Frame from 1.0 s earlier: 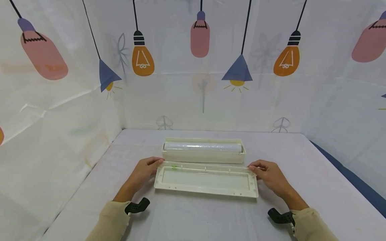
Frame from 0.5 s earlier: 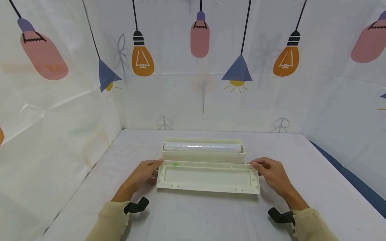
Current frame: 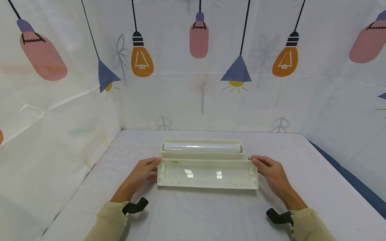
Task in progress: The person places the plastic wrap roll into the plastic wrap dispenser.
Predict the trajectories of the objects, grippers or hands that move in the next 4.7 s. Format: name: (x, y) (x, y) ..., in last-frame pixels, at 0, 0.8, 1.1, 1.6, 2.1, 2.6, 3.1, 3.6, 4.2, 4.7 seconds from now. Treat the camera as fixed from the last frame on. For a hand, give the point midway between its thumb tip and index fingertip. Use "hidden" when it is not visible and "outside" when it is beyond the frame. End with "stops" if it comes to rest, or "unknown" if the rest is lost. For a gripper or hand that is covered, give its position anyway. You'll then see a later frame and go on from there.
white plastic wrap dispenser lid: (207, 174) (206, 165) (207, 163) (208, 160) (210, 155) (209, 145) (208, 141) stops
left hand: (161, 160) (160, 156) (160, 156) (161, 156) (162, 150) (162, 140) (161, 139) (164, 140) (164, 145) (164, 148)
right hand: (254, 161) (255, 159) (256, 158) (258, 158) (260, 153) (261, 143) (258, 140) (255, 142) (249, 145) (246, 148)

